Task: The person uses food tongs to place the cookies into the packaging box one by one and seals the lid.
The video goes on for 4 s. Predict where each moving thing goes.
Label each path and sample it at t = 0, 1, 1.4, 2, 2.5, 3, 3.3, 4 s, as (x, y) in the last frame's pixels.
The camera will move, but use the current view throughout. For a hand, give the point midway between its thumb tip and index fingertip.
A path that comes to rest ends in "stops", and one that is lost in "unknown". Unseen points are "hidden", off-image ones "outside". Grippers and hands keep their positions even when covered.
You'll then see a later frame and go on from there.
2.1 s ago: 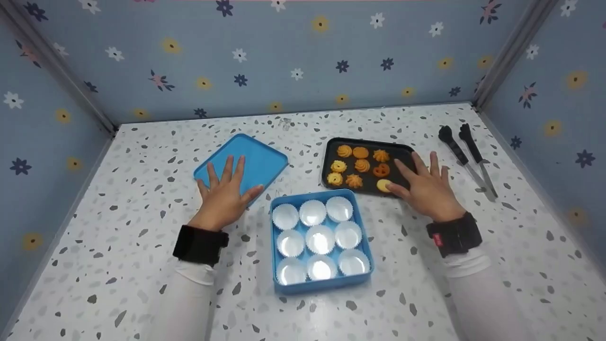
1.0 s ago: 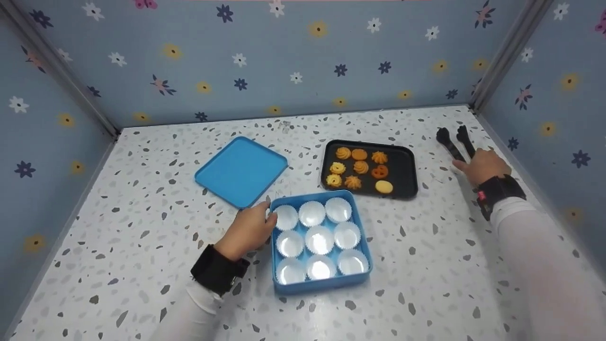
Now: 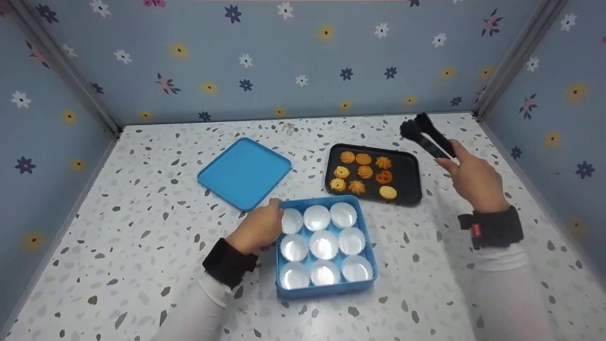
black food tongs: (440, 147) (372, 160) (371, 161) (372, 161) (358, 148) (352, 145) stops
right hand: (437, 145) (369, 162) (369, 161) (370, 161) (366, 148) (354, 138) stops

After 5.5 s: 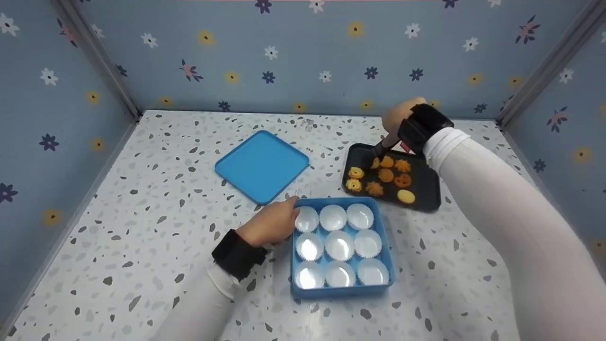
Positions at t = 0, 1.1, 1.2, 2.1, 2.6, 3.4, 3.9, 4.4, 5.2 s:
black food tongs: (389, 140) (330, 199) (326, 201) (325, 201) (401, 162) (391, 172) (387, 174) (386, 174) (392, 175)
round ridged orange cookie: (375, 163) (311, 209) (305, 213) (304, 227) stops
yellow flower cookie: (356, 172) (356, 172) (356, 172) (356, 172) (356, 172) (356, 172) (363, 169) (366, 168) (371, 167)
right hand: (386, 137) (343, 196) (339, 197) (340, 197) (402, 164) (392, 175) (384, 179) (385, 177) (392, 179)

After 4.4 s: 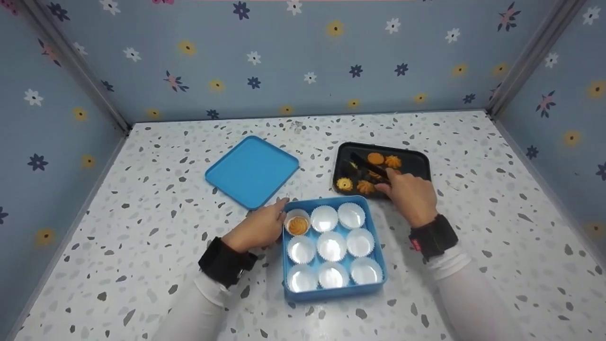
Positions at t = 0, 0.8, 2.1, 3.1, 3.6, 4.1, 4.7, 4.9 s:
black food tongs: (375, 171) (381, 172) (361, 217) (355, 219) (405, 157) (380, 177) stops
yellow flower cookie: (354, 167) (360, 165) (326, 210) (321, 222) stops
right hand: (374, 175) (382, 176) (370, 216) (361, 218) (412, 166) (382, 177) stops

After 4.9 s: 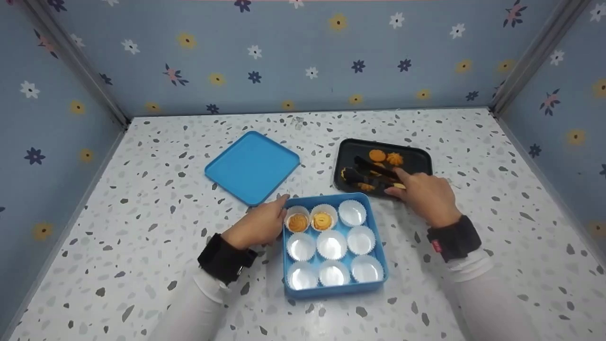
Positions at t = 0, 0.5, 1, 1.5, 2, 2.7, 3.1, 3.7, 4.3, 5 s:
black food tongs: (383, 176) (376, 176) (379, 175) (379, 175) (382, 166) (372, 208) (386, 215) (379, 217) (423, 155) (397, 180)
yellow flower cookie: (345, 174) (352, 170) (356, 170) hidden hidden (338, 199) (354, 208) (350, 216) stops
right hand: (383, 176) (378, 177) (381, 177) (383, 175) (387, 169) (381, 206) (395, 215) (388, 215) (428, 161) (402, 180)

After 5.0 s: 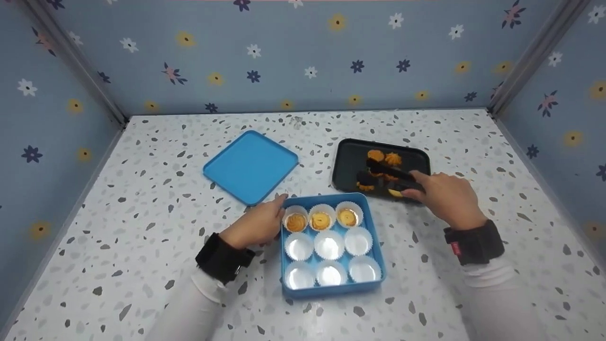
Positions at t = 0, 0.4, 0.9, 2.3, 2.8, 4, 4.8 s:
black food tongs: (395, 180) (394, 184) (394, 184) (393, 181) (391, 182) (395, 179) (346, 219)
orange star cookie: (365, 187) hidden hidden hidden hidden hidden (307, 222)
right hand: (400, 181) (399, 185) (398, 185) (398, 181) (397, 182) (400, 177) (354, 214)

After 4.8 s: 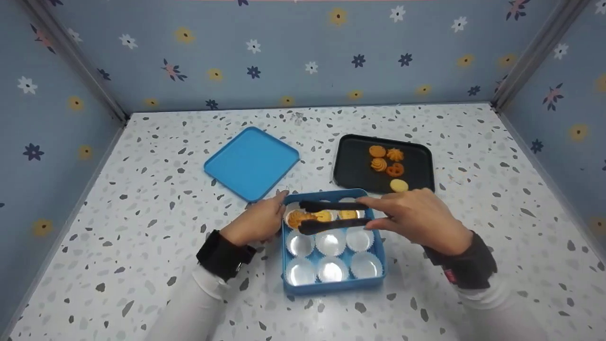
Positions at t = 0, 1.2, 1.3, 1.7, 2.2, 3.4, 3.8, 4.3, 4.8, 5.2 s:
black food tongs: (347, 215) (358, 204) (379, 179) (429, 151) (409, 168) (406, 170) (405, 169) (403, 166) (378, 187) (366, 224)
orange star cookie: (308, 218) (299, 246) stops
orange swirl cookie: (379, 165) (379, 165) (379, 165) (379, 165) hidden hidden hidden hidden hidden (332, 228)
right hand: (355, 210) (366, 200) (387, 180) (432, 154) (411, 169) (407, 171) (407, 170) (405, 166) (386, 186) (371, 219)

